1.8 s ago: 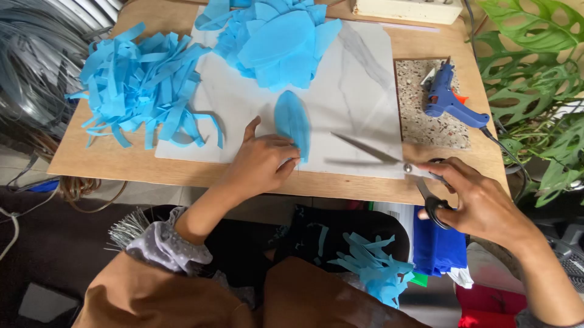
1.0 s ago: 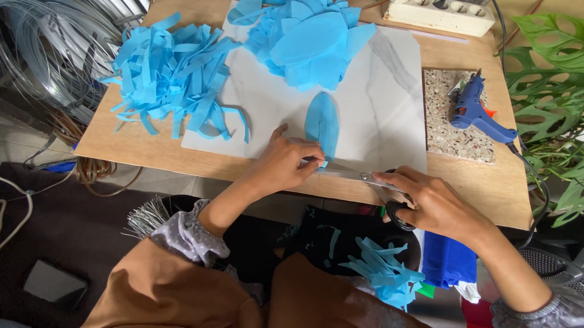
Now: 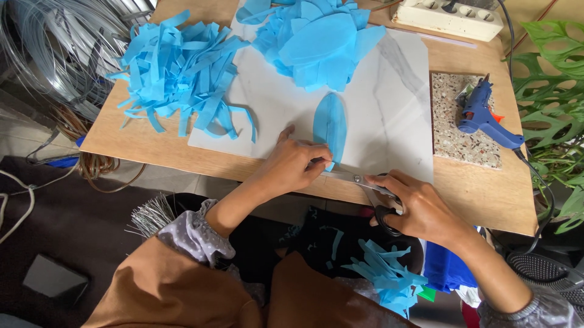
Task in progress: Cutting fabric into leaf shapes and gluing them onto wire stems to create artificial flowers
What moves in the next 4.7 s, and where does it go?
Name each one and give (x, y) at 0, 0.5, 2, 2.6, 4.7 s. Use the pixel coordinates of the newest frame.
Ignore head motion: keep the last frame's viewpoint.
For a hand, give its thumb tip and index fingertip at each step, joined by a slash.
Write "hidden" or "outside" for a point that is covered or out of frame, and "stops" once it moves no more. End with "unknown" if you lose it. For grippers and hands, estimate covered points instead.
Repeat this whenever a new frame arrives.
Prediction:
black-handled scissors: (360, 180) (379, 207) (428, 158) (427, 151) (427, 151)
blue fabric leaf with wire stem: (330, 127) (329, 132) (329, 132) (333, 132) outside
left hand: (321, 164)/(323, 166) (322, 159)/(324, 158) (287, 215)/(289, 211) (340, 246)/(337, 236) unknown
right hand: (383, 218)/(368, 181) (413, 249)/(387, 204) (442, 202)/(449, 164) (336, 142)/(357, 140) outside

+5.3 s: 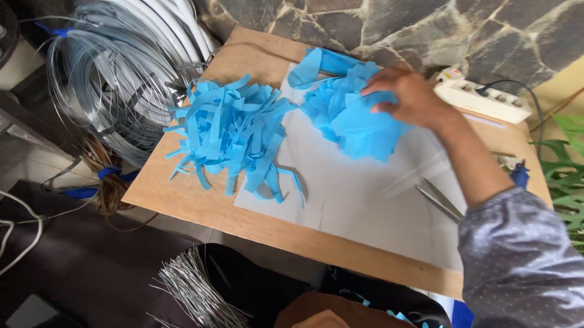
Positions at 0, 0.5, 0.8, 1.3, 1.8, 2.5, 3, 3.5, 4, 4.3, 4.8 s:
blue fabric leaf: (364, 116) (369, 126) (394, 125) (393, 187) (403, 214) stops
bundle of short silver wires: (199, 292) (199, 292) (199, 292) (199, 292) (199, 292) (201, 282) (193, 280) (197, 274) (196, 273) (202, 276) (218, 268)
pile of blue fabric strips: (233, 129) (233, 129) (233, 129) (233, 129) (233, 129) (233, 129) (233, 129) (233, 129) (249, 125) (252, 111) (259, 98)
right hand: (375, 109)/(366, 95) (383, 113)/(377, 113) (425, 120)/(424, 116) (399, 228)/(396, 222) outside/(236, 315) (198, 324)/(224, 255) outside/(195, 293) (226, 301)/(215, 269) (219, 313)/(218, 269) (227, 309)/(224, 269) (219, 322)/(230, 279)

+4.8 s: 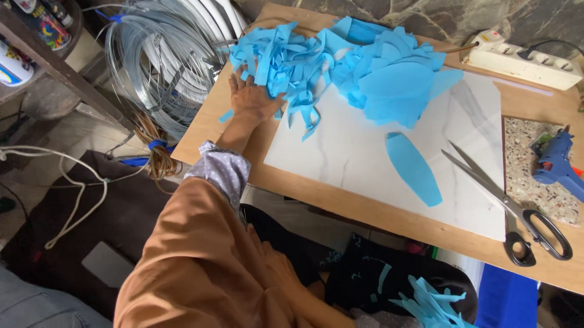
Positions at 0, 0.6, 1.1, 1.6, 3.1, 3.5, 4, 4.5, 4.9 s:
bundle of short silver wires: (244, 221) (245, 188) (275, 123) (276, 128) (283, 131) (275, 131) (279, 137) stops
single thin silver wire: hidden hidden hidden hidden hidden (266, 133) (381, 149) (423, 163) (417, 173)
left hand: (285, 94)/(255, 57) (164, 57)/(175, 59) (254, 154)/(242, 134) (242, 160)/(244, 133) (248, 139)/(247, 139) (244, 118)/(246, 113) (375, 131)/(370, 120) (424, 155)/(422, 136) (421, 156)/(422, 139)
right hand: (240, 259)/(252, 227) (291, 223)/(254, 173) (303, 145)/(279, 118) (288, 168)/(278, 121) (307, 156)/(307, 144) (291, 148)/(278, 141) (398, 176)/(392, 161) (430, 207)/(430, 190) (423, 206)/(423, 188)

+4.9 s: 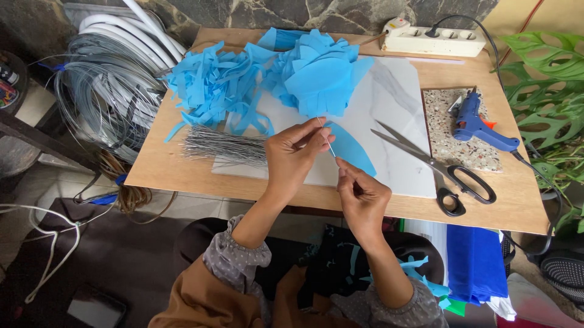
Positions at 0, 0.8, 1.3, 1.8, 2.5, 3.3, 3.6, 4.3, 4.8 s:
single thin silver wire: (330, 148) (331, 144) (330, 147) (364, 152) (360, 159) (383, 158) (354, 152) (352, 155) (355, 161)
left hand: (327, 132)/(324, 118) (328, 135)/(329, 131) (319, 126)/(321, 123) (329, 121)/(335, 118) (356, 144)/(352, 132) (340, 152)/(338, 138) stops
right hand: (345, 175)/(339, 159) (346, 171)/(343, 170) (354, 178)/(350, 175) (383, 175)/(381, 173) (381, 191)/(376, 183) (409, 179)/(403, 172) (378, 178)/(369, 169) (376, 182)/(365, 172) (374, 190)/(371, 184)

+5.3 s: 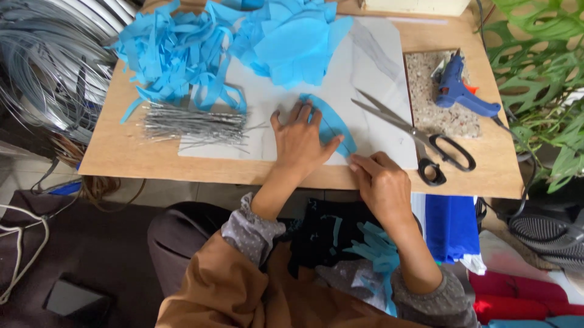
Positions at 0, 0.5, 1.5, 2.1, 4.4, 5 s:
blue fabric leaf: (330, 125) (334, 134) (326, 122) (305, 103) (326, 127) (325, 122)
left hand: (339, 137)/(320, 112) (341, 139)/(320, 116) (338, 132)/(318, 108) (330, 123)/(309, 98) (342, 138)/(320, 114) (338, 140)/(313, 114)
right hand: (352, 168)/(351, 162) (343, 264)/(340, 249) (319, 143)/(304, 136) (301, 172)/(285, 167) (525, 152)/(515, 114) (472, 113)/(471, 72)

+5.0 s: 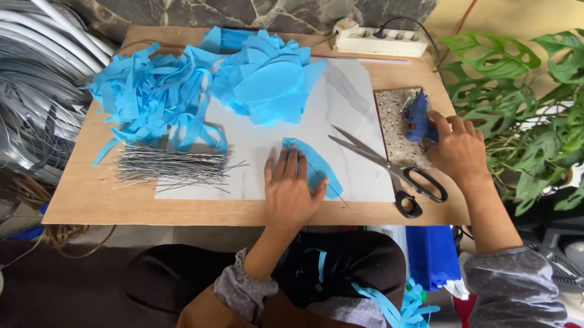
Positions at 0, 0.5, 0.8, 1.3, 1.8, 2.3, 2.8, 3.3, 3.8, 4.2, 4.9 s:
single thin silver wire: (323, 179) (321, 179) (315, 176) stops
blue hot glue gun: (422, 121) (462, 89) (430, 75) (330, 122) (329, 125) (329, 125) (337, 131) (334, 135) (339, 134) (338, 139) (343, 137)
right hand: (440, 148)/(436, 113) (454, 111)/(467, 105) (421, 99)/(413, 95) (324, 137)/(340, 142) (317, 138)/(339, 144) (317, 139)/(339, 146) (327, 147)/(351, 152) (324, 150)/(345, 152) (328, 151)/(351, 154) (329, 153)/(351, 157) (334, 153)/(356, 156)

